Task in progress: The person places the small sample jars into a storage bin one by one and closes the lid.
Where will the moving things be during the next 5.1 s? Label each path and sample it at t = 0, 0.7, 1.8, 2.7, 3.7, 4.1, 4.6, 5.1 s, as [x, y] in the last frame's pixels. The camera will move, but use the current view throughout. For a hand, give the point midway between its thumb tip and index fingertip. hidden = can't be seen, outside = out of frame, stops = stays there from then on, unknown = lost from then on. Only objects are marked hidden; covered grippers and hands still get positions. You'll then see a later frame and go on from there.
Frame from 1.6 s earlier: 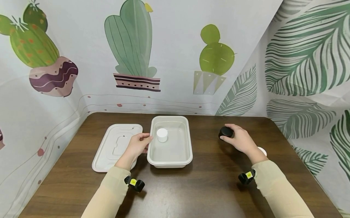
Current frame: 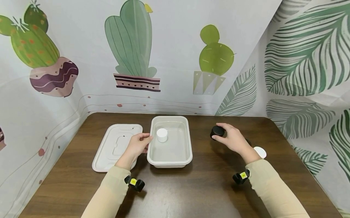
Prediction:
small black jar: [218, 132] [214, 132] [207, 131] [203, 131] [199, 129] [196, 128] [192, 128] [188, 129]
right hand: [215, 130] [212, 130] [205, 130] [201, 129] [196, 127] [193, 126] [190, 127] [186, 127]

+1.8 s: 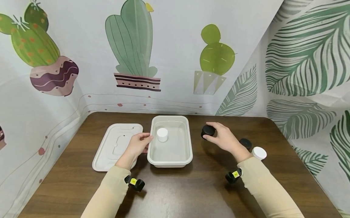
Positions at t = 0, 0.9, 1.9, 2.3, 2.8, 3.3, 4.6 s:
small black jar: [208, 131] [203, 131] [199, 129] [196, 128] [193, 128] [189, 128] [179, 133]
right hand: [206, 130] [201, 129] [197, 127] [194, 126] [191, 126] [186, 127] [176, 132]

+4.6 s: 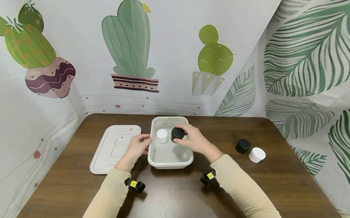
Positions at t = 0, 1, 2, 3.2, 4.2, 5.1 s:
small black jar: [178, 134] [169, 141] [167, 144] [164, 144] [163, 147] [162, 147]
right hand: [175, 133] [166, 140] [165, 143] [162, 144] [160, 147] [160, 148]

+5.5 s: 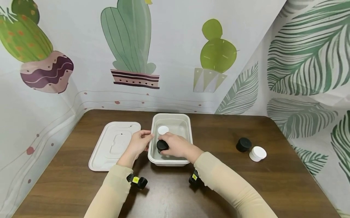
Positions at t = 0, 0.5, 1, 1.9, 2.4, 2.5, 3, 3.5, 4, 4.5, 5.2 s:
right hand: [160, 146] [160, 144] [161, 144] [172, 140] [179, 138] [180, 137] [186, 137] [192, 137] [197, 137] [201, 138] [208, 139]

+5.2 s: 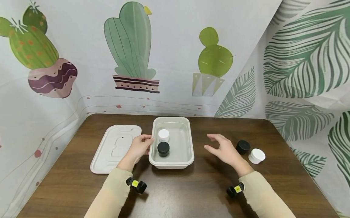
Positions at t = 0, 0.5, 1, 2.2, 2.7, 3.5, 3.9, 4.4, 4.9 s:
right hand: [207, 141] [213, 141] [221, 141] [237, 142] [242, 142] [250, 144] [253, 145] [254, 148] [254, 150]

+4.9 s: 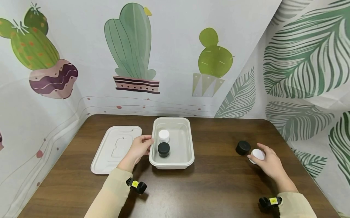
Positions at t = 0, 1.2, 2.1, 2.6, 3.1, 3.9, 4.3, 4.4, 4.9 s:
small white jar: [257, 156] [257, 155] [256, 152] [255, 150] [252, 149] [243, 146] [238, 144] [237, 144] [232, 142]
right hand: [255, 150] [255, 150] [254, 147] [253, 145] [250, 144] [241, 142] [236, 140] [234, 140] [229, 138]

